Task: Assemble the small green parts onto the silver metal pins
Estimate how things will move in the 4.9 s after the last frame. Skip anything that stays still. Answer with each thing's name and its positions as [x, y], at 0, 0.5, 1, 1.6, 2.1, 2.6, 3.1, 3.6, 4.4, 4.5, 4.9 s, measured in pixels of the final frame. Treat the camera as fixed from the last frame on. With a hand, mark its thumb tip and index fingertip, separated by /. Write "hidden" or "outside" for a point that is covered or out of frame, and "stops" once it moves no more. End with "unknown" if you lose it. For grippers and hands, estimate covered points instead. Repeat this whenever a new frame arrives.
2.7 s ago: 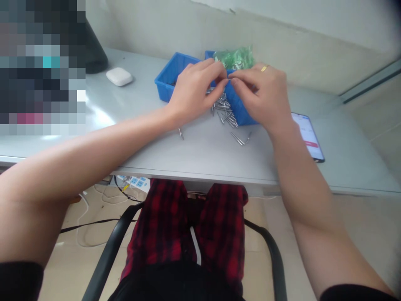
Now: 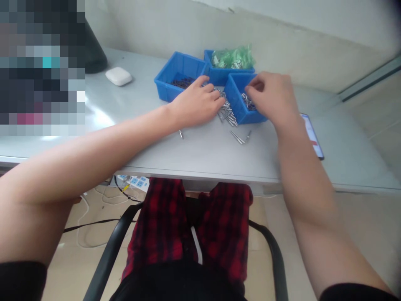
silver metal pin: hidden hidden hidden hidden [234, 82] [226, 72] [226, 74] [217, 96] [220, 97] stops
left hand: [214, 105]/[216, 106] [208, 106]/[208, 113] [212, 108]/[211, 110] [211, 104]/[212, 108] [228, 96]/[233, 97] [228, 76]/[231, 76] [228, 77]/[229, 78] [222, 95]/[222, 98] [222, 97]/[224, 102] stops
right hand: [251, 89]/[245, 90] [243, 84]/[237, 85] [237, 87]/[233, 89] [239, 85]/[235, 85] [234, 86]/[225, 75] [232, 84]/[228, 88] [234, 82]/[229, 82] [219, 100]/[220, 87] [219, 102]/[218, 93] [222, 103]/[220, 96] [221, 96]/[221, 87]

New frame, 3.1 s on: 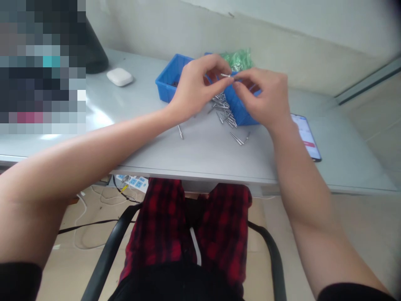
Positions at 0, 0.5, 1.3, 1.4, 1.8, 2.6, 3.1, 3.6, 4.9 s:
silver metal pin: [227, 76] [217, 98] [220, 99] [221, 99] [222, 99] [231, 89] [230, 89] [230, 88] [226, 90]
left hand: [229, 79]/[229, 80] [222, 96]/[222, 100] [222, 99]/[224, 103] [223, 98]/[223, 103] [223, 98]/[223, 104] [232, 90]/[224, 97] [226, 98]/[221, 102] [230, 90]/[226, 95] [226, 90]/[225, 95]
right hand: [234, 84]/[230, 84] [219, 101]/[221, 89] [220, 103]/[219, 94] [223, 104]/[220, 97] [221, 98]/[221, 89] [226, 94]/[225, 93] [231, 85]/[228, 85] [225, 97]/[219, 95] [235, 88]/[228, 81]

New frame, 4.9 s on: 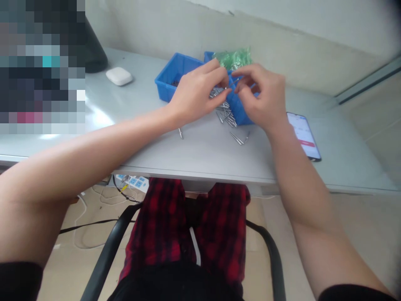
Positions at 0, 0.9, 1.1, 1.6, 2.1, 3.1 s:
left hand: [226, 89]/[224, 94] [224, 89]/[221, 92] [221, 93]/[219, 98] [226, 93]/[221, 98] [219, 94]/[220, 95] [222, 96]/[223, 100]
right hand: [235, 87]/[228, 80] [228, 86]/[225, 85] [224, 89]/[223, 79] [227, 87]/[225, 87] [220, 93]/[230, 98] [226, 88]/[231, 102]

